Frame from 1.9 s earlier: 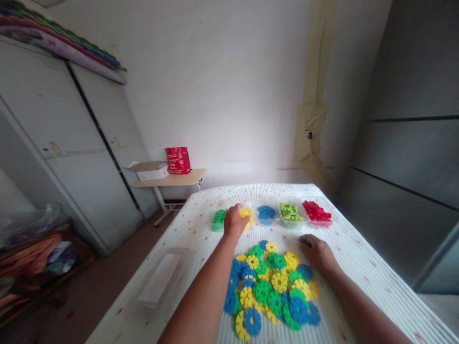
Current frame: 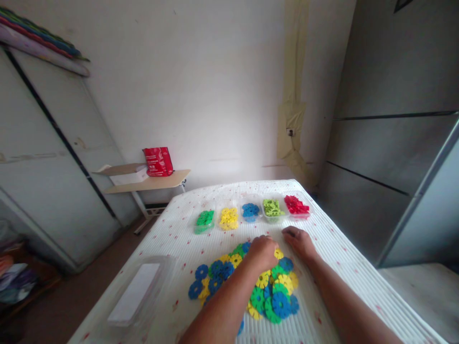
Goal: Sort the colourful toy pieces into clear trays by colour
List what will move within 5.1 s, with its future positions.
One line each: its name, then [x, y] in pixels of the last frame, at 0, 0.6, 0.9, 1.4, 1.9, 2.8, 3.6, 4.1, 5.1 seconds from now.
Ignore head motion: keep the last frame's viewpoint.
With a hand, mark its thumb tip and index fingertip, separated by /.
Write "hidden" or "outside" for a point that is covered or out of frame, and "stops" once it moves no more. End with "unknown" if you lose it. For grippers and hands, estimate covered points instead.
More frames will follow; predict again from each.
small bunch of yellow flower discs: [278, 253] [266, 244] [236, 216] hidden hidden hidden hidden hidden hidden
blue flower disc: [285, 265] [285, 265] [285, 265] [285, 265] [285, 264] [264, 257] [262, 258] [261, 260] hidden
left hand: [275, 260]/[279, 254] [265, 250]/[267, 241] [237, 222]/[238, 214] [219, 222]/[224, 215] [200, 280]/[205, 267] [201, 279]/[206, 270] [201, 280]/[207, 270] [201, 279]/[207, 271] [197, 281]/[204, 271]
right hand: [287, 235]/[282, 235] [286, 236]/[282, 235] [285, 236]/[281, 236] [286, 236]/[281, 235] [296, 267]/[280, 257] [271, 263]/[267, 255] [264, 264]/[263, 256] [261, 266]/[262, 257] [259, 216]/[260, 216]

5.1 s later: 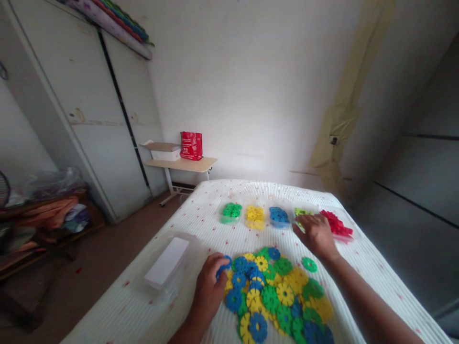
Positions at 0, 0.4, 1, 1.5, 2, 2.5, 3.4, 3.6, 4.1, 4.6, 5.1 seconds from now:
blue flower disc: [224, 265] [225, 265] [226, 260] [237, 262] [236, 263] [234, 255] hidden hidden hidden hidden hidden
green flower disc: [309, 264] [309, 264] [309, 264] [309, 264] [309, 264] [309, 264] [309, 264] [309, 264] [309, 263] [291, 259] [284, 263]
left hand: [223, 271]/[230, 263] [222, 272]/[229, 260] [227, 267]/[224, 266] [237, 269]/[239, 254] [236, 270]/[240, 256] [234, 264]/[234, 248] [279, 220]/[275, 213] [261, 236]/[261, 233] [215, 254]/[217, 253] [218, 256]/[221, 255] [219, 257]/[222, 255]
right hand: [295, 225]/[295, 225] [319, 252]/[317, 256] [317, 254]/[317, 259] [318, 254]/[317, 258] [317, 254]/[317, 258] [318, 253]/[317, 259] [320, 253]/[318, 258] [320, 253]/[317, 257] [312, 272]/[304, 264] [289, 264]/[286, 255] [283, 267]/[283, 263]

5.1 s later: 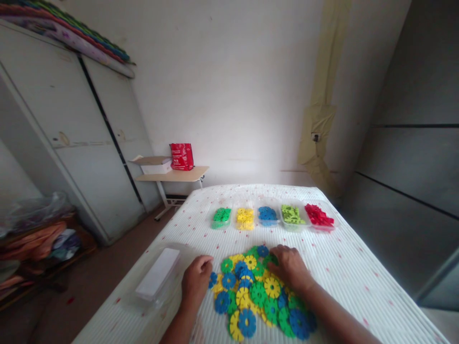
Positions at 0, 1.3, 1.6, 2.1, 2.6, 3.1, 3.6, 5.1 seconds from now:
yellow flower disc: hidden [218, 284] [218, 284] [218, 284] [219, 283] [221, 285] [221, 285] [225, 253]
left hand: [209, 262]/[213, 260] [209, 267]/[215, 263] [213, 295]/[221, 273] [214, 295]/[221, 277] [221, 295]/[224, 272] [224, 297]/[221, 281] [221, 294]/[226, 278] [220, 260]/[227, 250]
right hand: [271, 262]/[272, 259] [270, 252]/[267, 253] [288, 249]/[286, 249] [286, 253]/[284, 254] stops

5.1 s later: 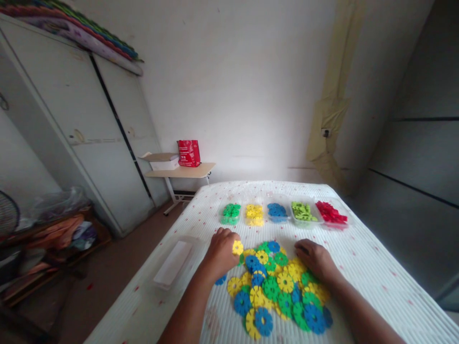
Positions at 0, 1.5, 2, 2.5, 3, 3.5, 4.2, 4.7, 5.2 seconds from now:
blue flower disc: [221, 278] [220, 276] [226, 271] [227, 258] [221, 257] [243, 258] [251, 260] [256, 265] [259, 266]
small bunch of blue flower discs: [273, 247] [274, 247] [277, 245] [249, 260] [251, 252] [266, 241] [278, 212] hidden hidden
left hand: [233, 254]/[239, 244] [216, 284]/[215, 269] [223, 281]/[224, 268] [227, 265]/[226, 256] [226, 265]/[223, 255] [242, 269]/[243, 252] [251, 269]/[252, 255] [255, 268]/[255, 259] outside/[266, 279]
right hand: [299, 250]/[295, 251] [276, 252]/[273, 241] [278, 250]/[275, 240] [251, 268]/[246, 257] [252, 259]/[247, 246] [264, 247]/[262, 235] [281, 216]/[279, 207] [308, 249]/[304, 245] outside/[300, 287]

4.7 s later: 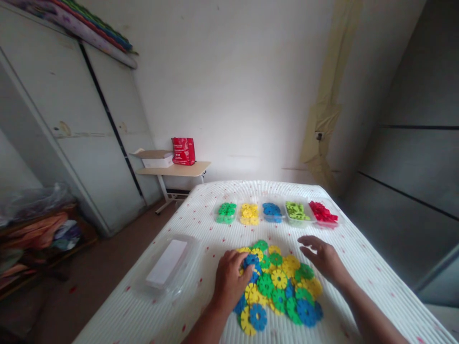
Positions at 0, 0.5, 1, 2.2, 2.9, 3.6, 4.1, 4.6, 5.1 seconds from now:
blue flower disc: hidden hidden hidden [300, 269] [304, 286] [302, 284] [300, 288] [275, 200] hidden
green flower disc: [233, 257] [233, 257] [240, 243] stops
pile of mixed flower discs: [275, 285] [275, 284] [273, 262] [267, 261] stops
left hand: [250, 265]/[250, 256] outside/[261, 275] [271, 285]/[265, 245] unknown
right hand: [301, 246]/[297, 243] [307, 343]/[293, 282] [287, 280]/[282, 246] [302, 274]/[296, 265] [308, 292]/[304, 285] [306, 292]/[300, 281] [301, 290]/[296, 280] [274, 203]/[276, 196] [270, 238]/[266, 238]

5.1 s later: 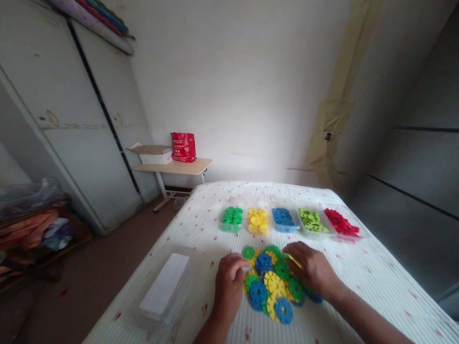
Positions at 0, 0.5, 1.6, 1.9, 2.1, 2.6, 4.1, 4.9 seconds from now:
green flower disc: [248, 252] [246, 253] [233, 270] hidden hidden hidden hidden hidden
yellow flower disc: hidden hidden [243, 267] [244, 264] [242, 264] [252, 256] [256, 212] hidden
pile of mixed flower discs: [276, 281] [285, 283] [283, 289] stops
left hand: [238, 268]/[248, 264] [240, 266]/[249, 253] [231, 272]/[235, 267] [247, 271]/[241, 264] [243, 270]/[239, 262] [251, 264]/[255, 250] [256, 220]/[257, 204] [239, 269]/[251, 264]
right hand: [288, 256]/[281, 254] [271, 300]/[258, 274] [289, 310]/[286, 304] [287, 309]/[284, 302] [286, 308]/[284, 303] [288, 306]/[286, 305] [285, 304]/[288, 307] [283, 297]/[280, 299]

